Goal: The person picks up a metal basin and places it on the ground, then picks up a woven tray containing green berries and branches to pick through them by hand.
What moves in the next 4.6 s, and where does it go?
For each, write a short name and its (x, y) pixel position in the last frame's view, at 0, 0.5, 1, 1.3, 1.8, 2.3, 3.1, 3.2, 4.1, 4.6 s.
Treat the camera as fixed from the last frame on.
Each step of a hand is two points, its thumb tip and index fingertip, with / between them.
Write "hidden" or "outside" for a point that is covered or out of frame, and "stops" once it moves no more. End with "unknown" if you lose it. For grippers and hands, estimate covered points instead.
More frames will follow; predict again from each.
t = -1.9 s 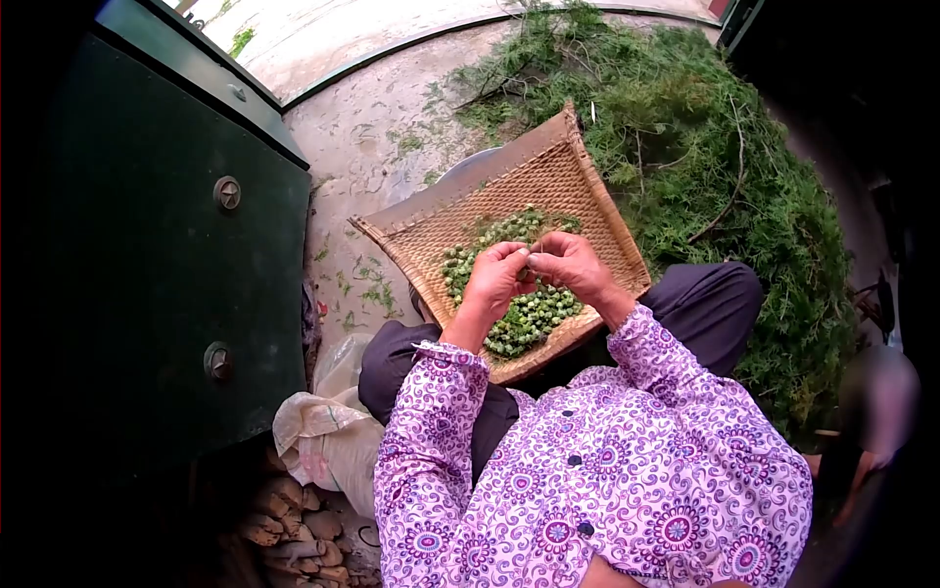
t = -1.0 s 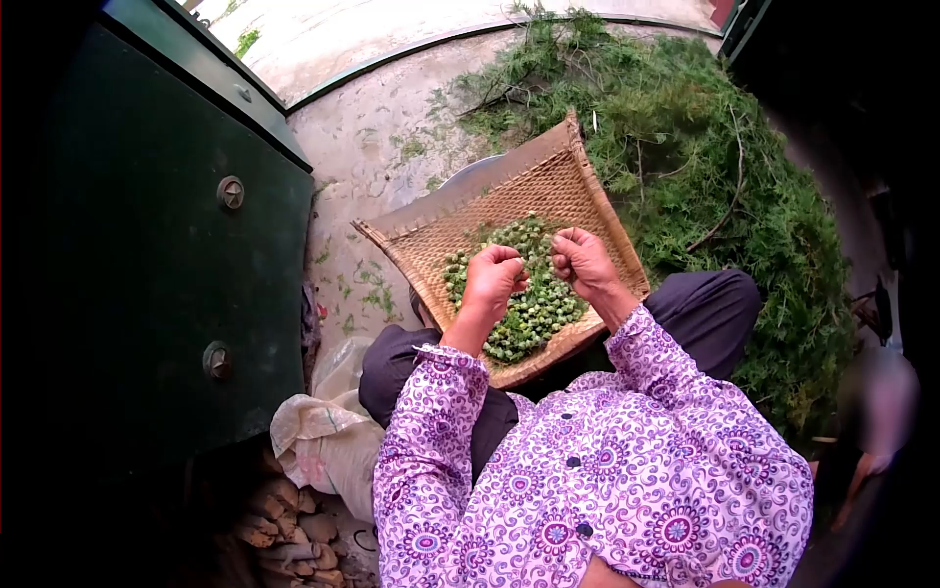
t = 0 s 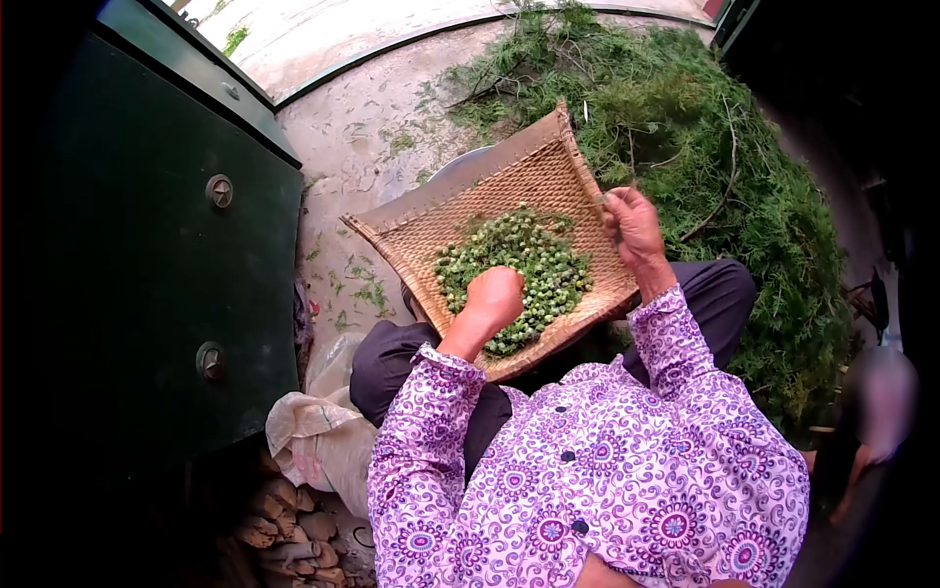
left hand: (517, 289)/(522, 289) (517, 300)/(513, 281) (506, 286)/(495, 270) (497, 278)/(484, 256) (487, 276)/(474, 257) (485, 276)/(473, 251) (488, 275)/(475, 253) (489, 273)/(476, 251) (586, 293)/(574, 268) (510, 286)/(499, 272)
right hand: (611, 195)/(611, 196) (579, 255)/(581, 250) (581, 250)/(583, 241) (558, 244)/(559, 237) (552, 212)/(554, 203) (547, 226)/(545, 223) (539, 264)/(535, 255) (537, 267)/(531, 262) (598, 276)/(595, 272) (685, 189)/(685, 182)

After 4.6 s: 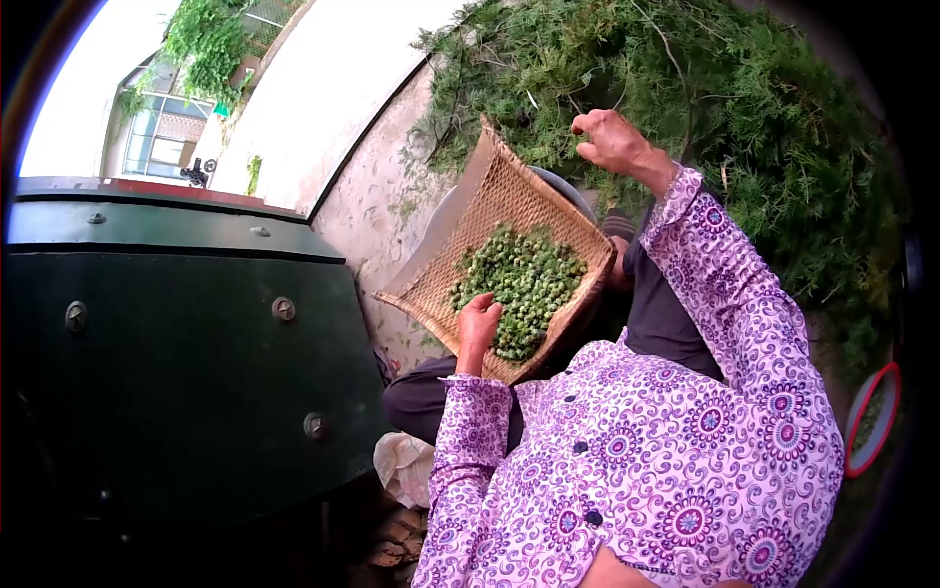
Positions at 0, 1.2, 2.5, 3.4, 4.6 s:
left hand: (498, 304)/(491, 294) (492, 301)/(490, 296) (503, 300)/(501, 299) (497, 288)/(498, 284) (478, 302)/(476, 306)
right hand: (584, 144)/(583, 135) (541, 176)/(544, 172) (530, 156)/(538, 174) (532, 190)/(536, 184) (532, 162)/(533, 174)

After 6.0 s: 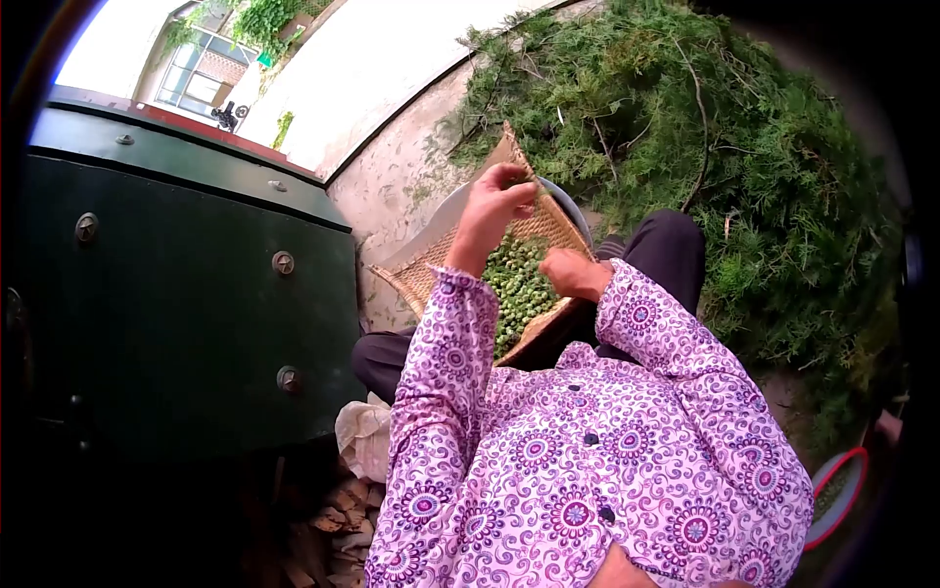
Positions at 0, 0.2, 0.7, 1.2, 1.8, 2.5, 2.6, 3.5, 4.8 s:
woven tray of green berries: (499, 257) (499, 257) (499, 257) (499, 257) (499, 257) (499, 257) (499, 257) (474, 248) (461, 285)
left hand: (530, 181)/(528, 172) (632, 189)/(624, 158) (388, 240)/(395, 234) (322, 254)/(330, 248) (325, 265)/(332, 259) (336, 250)/(343, 246) (337, 250)/(344, 246) (349, 248)/(355, 246) (352, 250)/(359, 247)
right hand: (558, 278)/(548, 277) (554, 274)/(549, 267) (553, 282)/(555, 270) (496, 264)/(504, 252) (505, 254)/(506, 255) (484, 320)/(486, 320) (491, 313)/(492, 314) (520, 277)/(510, 263) (520, 373)/(521, 366)

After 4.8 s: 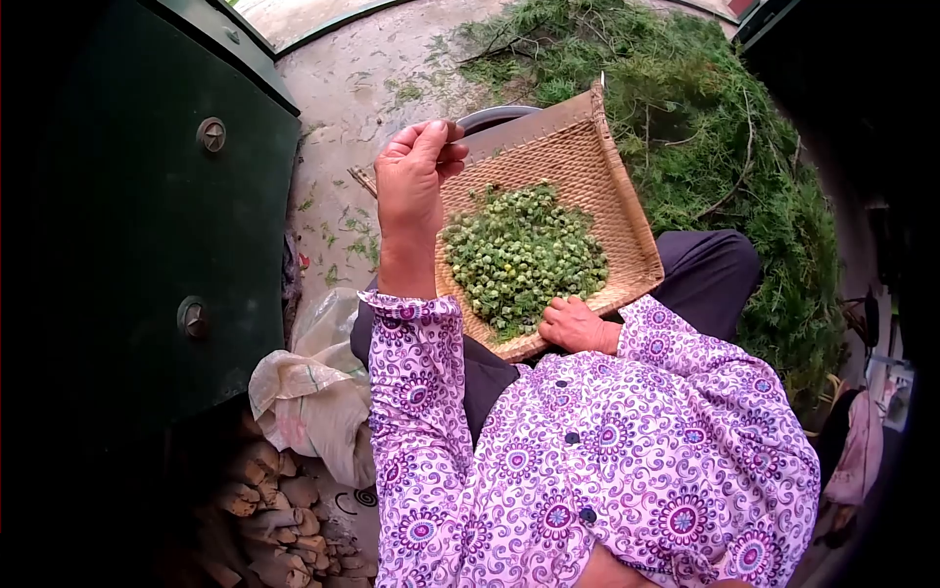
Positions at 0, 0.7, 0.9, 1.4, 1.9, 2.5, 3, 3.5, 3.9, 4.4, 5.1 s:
left hand: (435, 126)/(448, 125) (477, 118)/(488, 121) (474, 121)/(487, 123) (483, 122)/(493, 126) (484, 124)/(495, 127) (479, 123)/(490, 125) (478, 125)/(491, 128) (492, 132)/(501, 138) (506, 135)/(514, 144) (530, 155)/(535, 164) unknown
right hand: (551, 339)/(553, 331) (534, 270)/(526, 262) (560, 239)/(551, 233) (502, 310)/(498, 304) (519, 305)/(518, 296) (591, 211)/(578, 197) (582, 221)/(587, 203) (592, 212)/(588, 209) (577, 227)/(581, 222) (597, 223)/(600, 225) (583, 226)/(586, 224)

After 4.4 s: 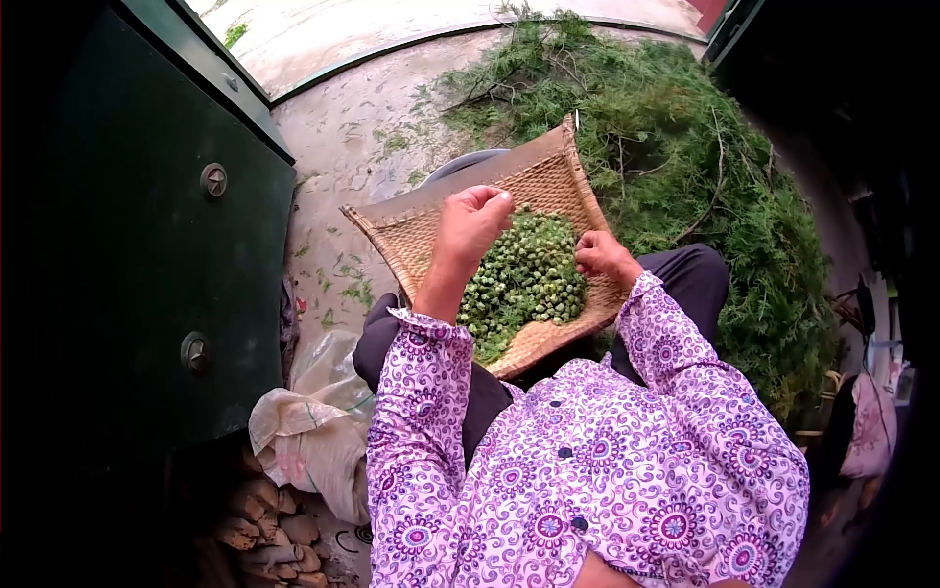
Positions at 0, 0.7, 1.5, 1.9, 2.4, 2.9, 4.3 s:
right hand: (576, 254)/(580, 256) (565, 259)/(568, 257) (552, 246)/(551, 245) (567, 248)/(568, 246) (560, 254)/(556, 254) (567, 229)/(575, 234) (574, 214)/(574, 218)

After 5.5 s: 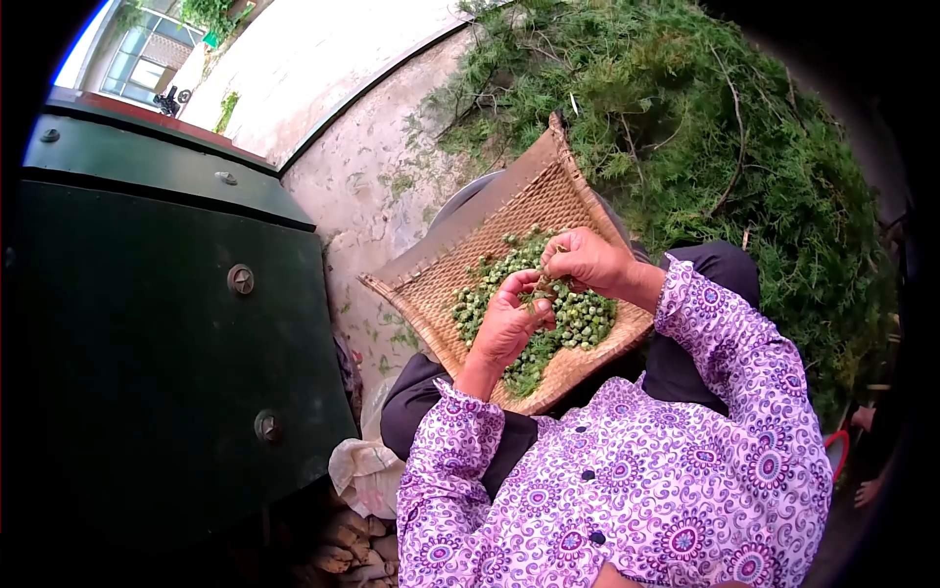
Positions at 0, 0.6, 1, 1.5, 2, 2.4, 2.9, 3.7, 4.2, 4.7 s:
small green sprig: (540, 288) (584, 195) hidden hidden hidden hidden hidden hidden hidden hidden
left hand: (545, 300)/(539, 276) (548, 325)/(550, 306) (502, 276)/(501, 259) (457, 284)/(465, 276) (537, 307)/(532, 289) (541, 320)/(545, 314) (520, 319)/(524, 308) (489, 317)/(493, 305) stops
right hand: (548, 270)/(549, 268) (595, 187)/(593, 188) (625, 231)/(626, 226) (599, 296)/(602, 294) (568, 298)/(567, 291) (581, 305)/(579, 291) (610, 326)/(612, 307) (555, 328)/(555, 328) (541, 345)/(541, 343) (538, 379)/(533, 373)

